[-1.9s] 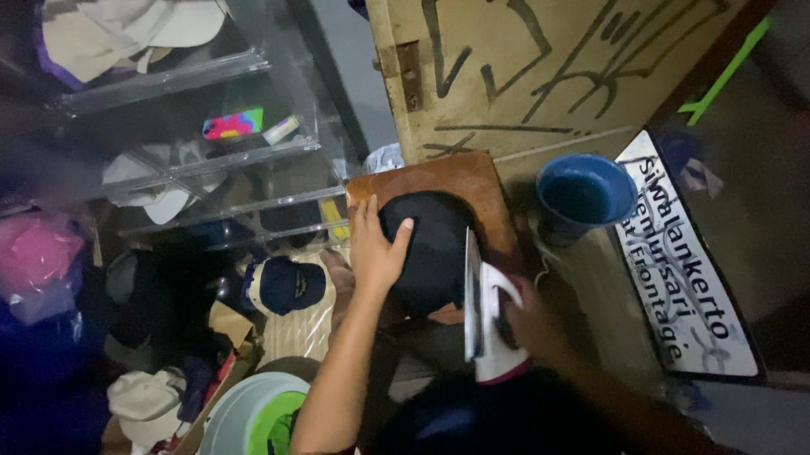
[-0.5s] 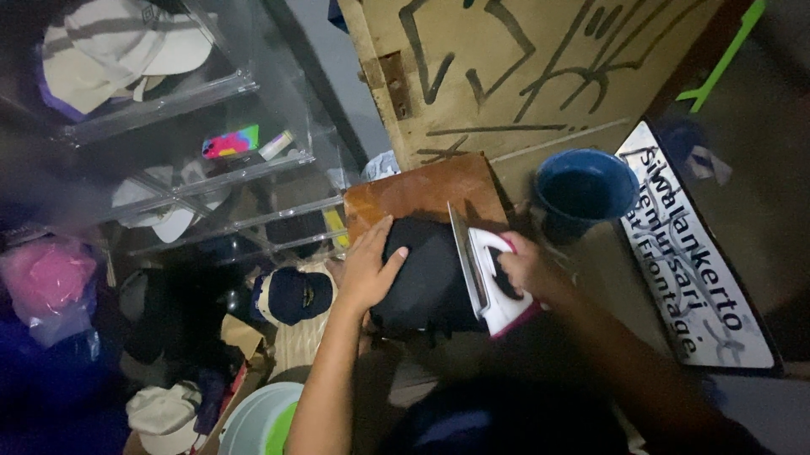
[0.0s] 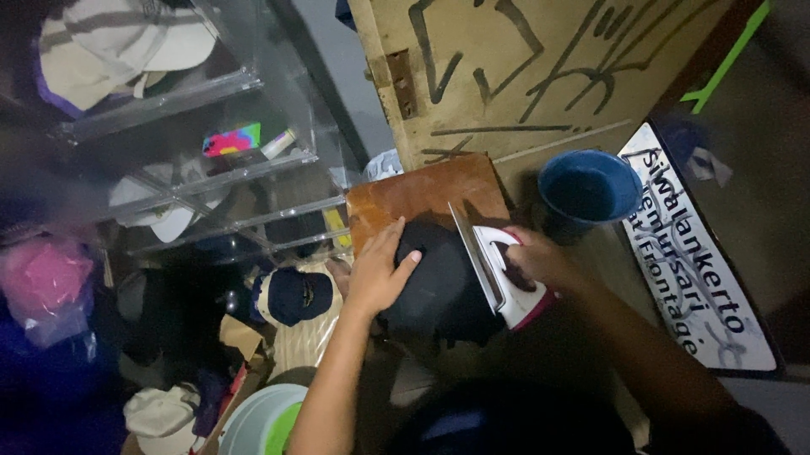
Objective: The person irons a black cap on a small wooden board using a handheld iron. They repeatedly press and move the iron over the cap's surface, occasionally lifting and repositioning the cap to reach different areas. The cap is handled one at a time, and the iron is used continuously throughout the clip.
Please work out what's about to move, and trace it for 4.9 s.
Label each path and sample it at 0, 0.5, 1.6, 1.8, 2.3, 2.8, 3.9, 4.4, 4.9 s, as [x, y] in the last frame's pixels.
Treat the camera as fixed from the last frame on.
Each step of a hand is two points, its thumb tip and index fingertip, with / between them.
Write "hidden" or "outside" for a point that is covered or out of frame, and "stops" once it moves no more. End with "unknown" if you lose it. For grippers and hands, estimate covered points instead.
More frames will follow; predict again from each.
white and pink iron: [502, 273] [507, 277] [524, 311] [501, 264] [518, 303] [511, 313] [507, 283] [506, 274] [519, 308]
right hand: [507, 257]/[499, 236] [510, 266]/[502, 245] [525, 291]/[514, 270] [499, 254]/[492, 234] [515, 285]/[509, 264] [529, 294]/[523, 269] [522, 270]/[519, 251] [518, 257]/[512, 241] [526, 291]/[512, 267]

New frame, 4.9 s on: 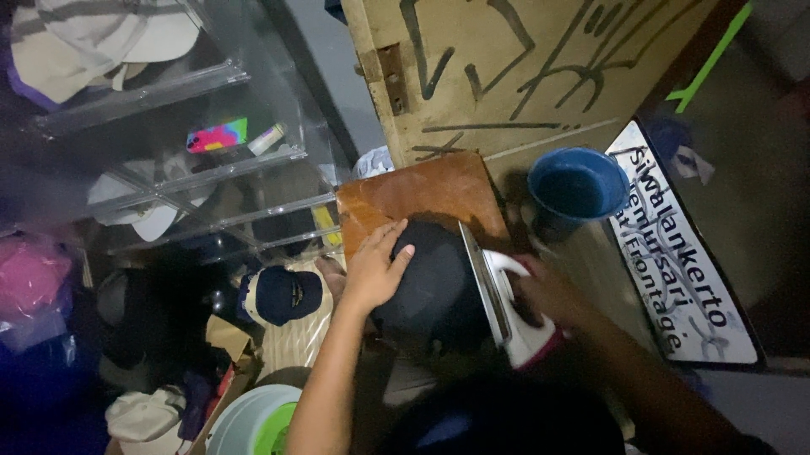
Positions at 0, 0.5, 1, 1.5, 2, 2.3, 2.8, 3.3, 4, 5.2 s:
white and pink iron: [511, 303] [514, 315] [498, 269] [506, 283] [516, 301] [502, 273] [503, 273] [512, 290] [493, 253] [501, 165]
left hand: [410, 245]/[406, 222] [411, 248]/[409, 223] [410, 247]/[408, 223] [413, 248]/[412, 224] [414, 249]/[415, 228] [414, 249]/[414, 228] [411, 245]/[412, 223] [387, 289]/[368, 262] [424, 247]/[404, 217] [427, 253]/[404, 218]
right hand: [519, 286]/[505, 263] [525, 290]/[514, 275] [507, 254]/[499, 234] [513, 261]/[505, 242] [522, 280]/[508, 256] [504, 258]/[494, 235] [508, 259]/[500, 239] [520, 270]/[504, 249] [498, 237]/[492, 217] [511, 168]/[523, 159]

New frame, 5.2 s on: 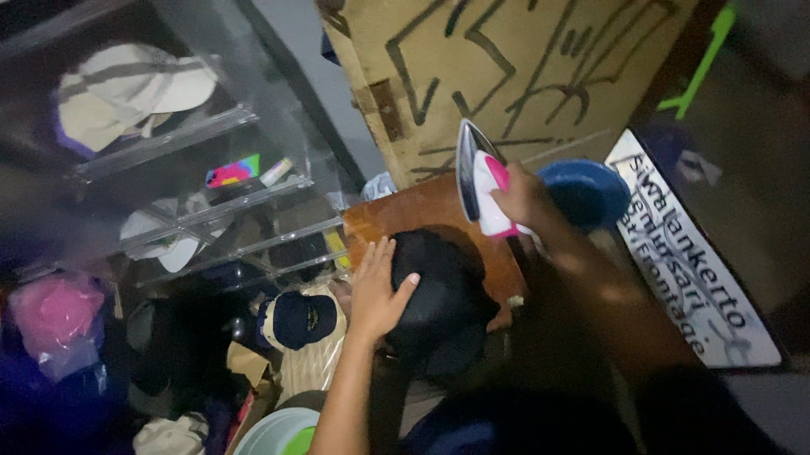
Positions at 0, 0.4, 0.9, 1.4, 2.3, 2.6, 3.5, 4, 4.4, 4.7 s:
white and pink iron: [486, 187] [447, 192] [451, 204] [443, 217] stops
black pressing cloth: [437, 298] [436, 301] [432, 304] [423, 305] [391, 297] [411, 322] [415, 350] [430, 432] [437, 395] [417, 361]
left hand: [415, 274]/[393, 243] [405, 278]/[390, 249] [406, 281]/[387, 250] [402, 282]/[384, 250] [285, 261]/[291, 262] [356, 365]/[345, 350] [359, 378]/[358, 333] outside [356, 416]/[356, 412] [345, 389]/[351, 368]
right hand: [497, 190]/[508, 180] [456, 208]/[462, 202] [458, 232]/[468, 222] [447, 244]/[445, 245] [480, 232]/[472, 236] [451, 286]/[446, 267] [472, 302]/[458, 304] [541, 400]/[527, 383] [504, 341]/[508, 328] [487, 312]/[496, 304]

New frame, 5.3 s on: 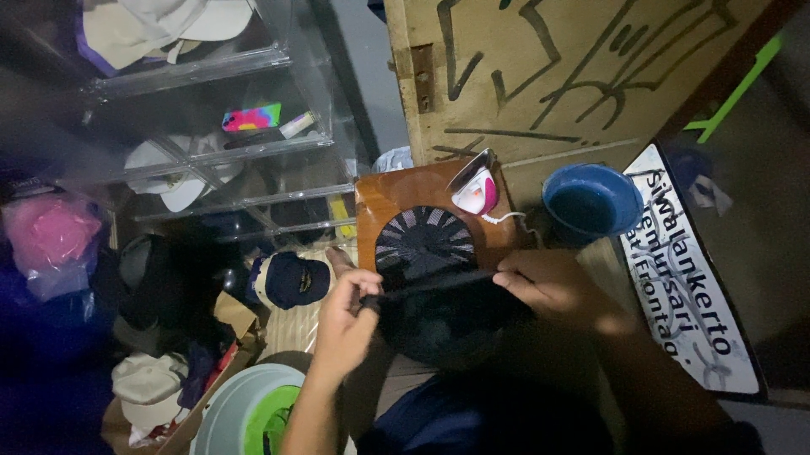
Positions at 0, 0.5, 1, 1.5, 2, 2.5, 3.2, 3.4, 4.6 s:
black pressing cloth: [445, 316] [451, 327] [449, 313] [465, 365] [455, 348] [435, 333] [436, 338] [435, 342] [428, 271]
left hand: [373, 293]/[381, 282] [382, 325]/[372, 334] [349, 289]/[347, 302] [376, 394]/[369, 383] [338, 359]/[342, 355] [335, 321]/[334, 314] [319, 341]/[321, 343] [319, 341]/[321, 345] [358, 229]/[357, 229]
right hand: [498, 280]/[518, 290] [523, 298]/[523, 283] [543, 266]/[551, 261] [622, 333]/[592, 335] [592, 324]/[589, 308] [576, 274]/[562, 257] [562, 278]/[556, 276] [563, 280]/[562, 284] [478, 212]/[481, 221]

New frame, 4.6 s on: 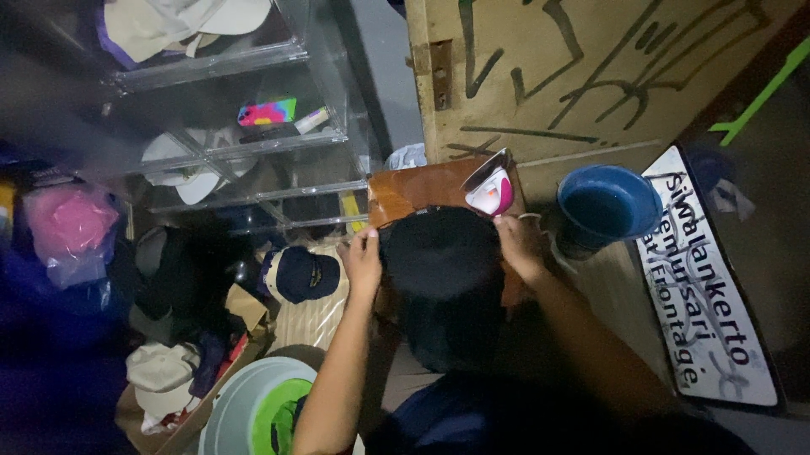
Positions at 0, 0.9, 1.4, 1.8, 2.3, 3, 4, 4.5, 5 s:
white and pink iron: [489, 187] [491, 188] [511, 184] [496, 276] [487, 270] [500, 298] [494, 267] [498, 255] [488, 290]
black pressing cloth: [443, 278] [455, 293] stops
left hand: [373, 232]/[371, 231] [451, 273]/[424, 232] [450, 276]/[424, 233] [447, 274]/[424, 234] stops
right hand: [495, 217]/[498, 226] [498, 192]/[507, 177] [522, 185]/[533, 176] [517, 263]/[514, 251] [493, 260]/[490, 264] [506, 266]/[503, 259] [496, 233]/[507, 241] [492, 218]/[503, 230] [492, 262]/[488, 272]

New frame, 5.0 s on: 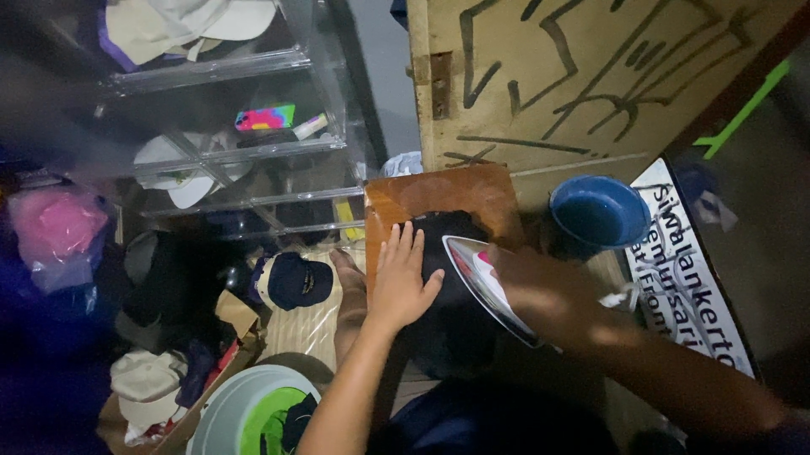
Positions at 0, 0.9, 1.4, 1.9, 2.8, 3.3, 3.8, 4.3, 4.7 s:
white and pink iron: [494, 286] [488, 281] [476, 266] [483, 249] [494, 283] [511, 248] [500, 280] [504, 287] [487, 260]
right hand: [490, 264]/[485, 274] [480, 258]/[489, 276] [473, 240]/[479, 247] [484, 221]/[494, 234] [494, 267]/[489, 266] [523, 227]/[534, 233] [507, 246]/[505, 261] [483, 234]/[484, 248] [486, 239]/[485, 248]

